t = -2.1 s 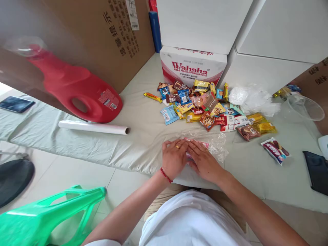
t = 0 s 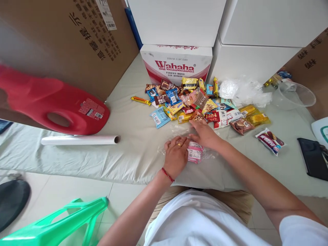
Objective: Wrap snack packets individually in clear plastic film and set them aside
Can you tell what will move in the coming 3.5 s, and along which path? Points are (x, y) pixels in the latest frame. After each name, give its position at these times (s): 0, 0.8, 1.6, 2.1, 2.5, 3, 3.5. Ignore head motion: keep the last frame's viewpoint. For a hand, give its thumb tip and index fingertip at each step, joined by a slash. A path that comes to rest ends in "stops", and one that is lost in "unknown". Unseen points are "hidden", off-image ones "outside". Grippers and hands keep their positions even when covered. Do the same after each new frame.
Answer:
pink snack packet in clear film: (192, 152) (190, 152) (181, 159) (182, 162) (181, 161) (190, 159) (188, 158)
left hand: (184, 150)/(191, 140) (184, 144)/(180, 134) (167, 149)/(166, 149) (158, 149)/(158, 151) (166, 164)/(162, 168) (181, 156)/(184, 150) (183, 156)/(174, 151)
right hand: (191, 135)/(188, 125) (187, 132)/(187, 135) (189, 160)/(176, 156) (183, 174)/(176, 164) (185, 175)/(176, 166) (209, 139)/(205, 144) (207, 160)/(209, 163)

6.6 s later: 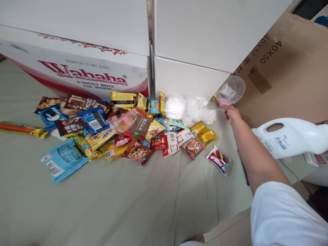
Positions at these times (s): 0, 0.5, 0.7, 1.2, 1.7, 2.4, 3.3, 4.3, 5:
clear plastic film sheet: hidden hidden hidden (180, 113) (181, 121) (120, 175) (121, 181) (127, 173) (124, 169)
right hand: (222, 104)/(223, 107) (218, 119)/(220, 119) (202, 114)/(200, 114) (177, 110)/(180, 112) (192, 129)/(198, 128) (140, 182)/(129, 177) (140, 178)/(141, 178) (136, 183)/(138, 183) (130, 195)/(141, 161)

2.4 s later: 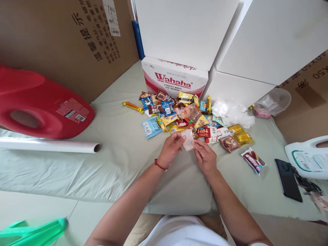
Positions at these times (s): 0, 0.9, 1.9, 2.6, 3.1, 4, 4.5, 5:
clear plastic film sheet: (188, 139) (186, 144) (189, 140) (189, 137) (187, 139) (183, 150) (183, 164) (194, 170)
left hand: (187, 136)/(184, 140) (178, 137)/(174, 141) (178, 141)/(180, 139) (177, 136)/(174, 138) (170, 133)/(169, 135) (188, 176)/(193, 176) (176, 155)/(167, 144) (171, 155)/(172, 156)
right hand: (195, 149)/(190, 144) (197, 146)/(196, 147) (192, 150)/(191, 151) (194, 152)/(195, 137) (203, 145)/(203, 144) (207, 154)/(199, 150) (199, 166)/(196, 165) (230, 161)/(233, 155)

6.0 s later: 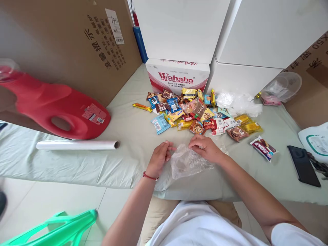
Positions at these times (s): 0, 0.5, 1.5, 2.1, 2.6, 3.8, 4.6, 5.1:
clear plastic film sheet: (192, 161) (195, 161) (200, 170) (200, 169) (197, 167) (191, 145) (200, 137) (198, 136)
left hand: (170, 141)/(173, 145) (193, 166)/(182, 145) (180, 149)/(177, 143) (180, 144)/(179, 152) (175, 144)/(181, 148) (155, 149)/(153, 148) (196, 140)/(194, 146) (192, 136)/(191, 138)
right hand: (192, 147)/(188, 150) (194, 146)/(190, 146) (197, 145)/(195, 145) (197, 146)/(196, 147) (190, 142)/(191, 145) (204, 135)/(206, 138) (198, 146)/(201, 150) (197, 148)/(199, 152)

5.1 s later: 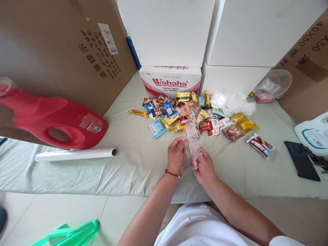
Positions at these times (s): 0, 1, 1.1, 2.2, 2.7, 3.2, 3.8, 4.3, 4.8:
clear plastic film sheet: (193, 138) (194, 166) (193, 161) (190, 169) (199, 176) (195, 174) (178, 169) (166, 173) (171, 169)
left hand: (187, 139)/(186, 141) (178, 153)/(175, 158) (176, 150)/(173, 156) (159, 153)/(158, 159) (167, 163)/(168, 166) (169, 163)/(165, 164) (148, 184)/(140, 193) (128, 207)/(128, 203) (166, 165)/(166, 154)
right hand: (192, 151)/(195, 154) (221, 127)/(209, 133) (218, 140)/(208, 141) (205, 159)/(207, 160) (223, 132)/(223, 133) (178, 141)/(181, 140) (169, 136)/(168, 136) (158, 142)/(154, 143) (171, 165)/(168, 148)

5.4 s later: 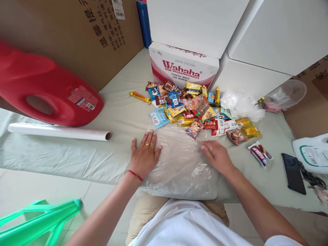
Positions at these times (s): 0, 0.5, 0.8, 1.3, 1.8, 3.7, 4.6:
clear plastic film sheet: (179, 164) (173, 167) stops
brown snack packet with red ends: (201, 107) (204, 112) (203, 133) (175, 147) (174, 157) (163, 163) (163, 163)
pale pink snack packet: (192, 103) (192, 103) (192, 103) (192, 103) (192, 103) hidden (176, 153)
right hand: (203, 147)/(198, 142) (208, 109)/(207, 107) (201, 128)/(199, 122) (181, 154)/(175, 148) (178, 162)/(175, 149) unknown

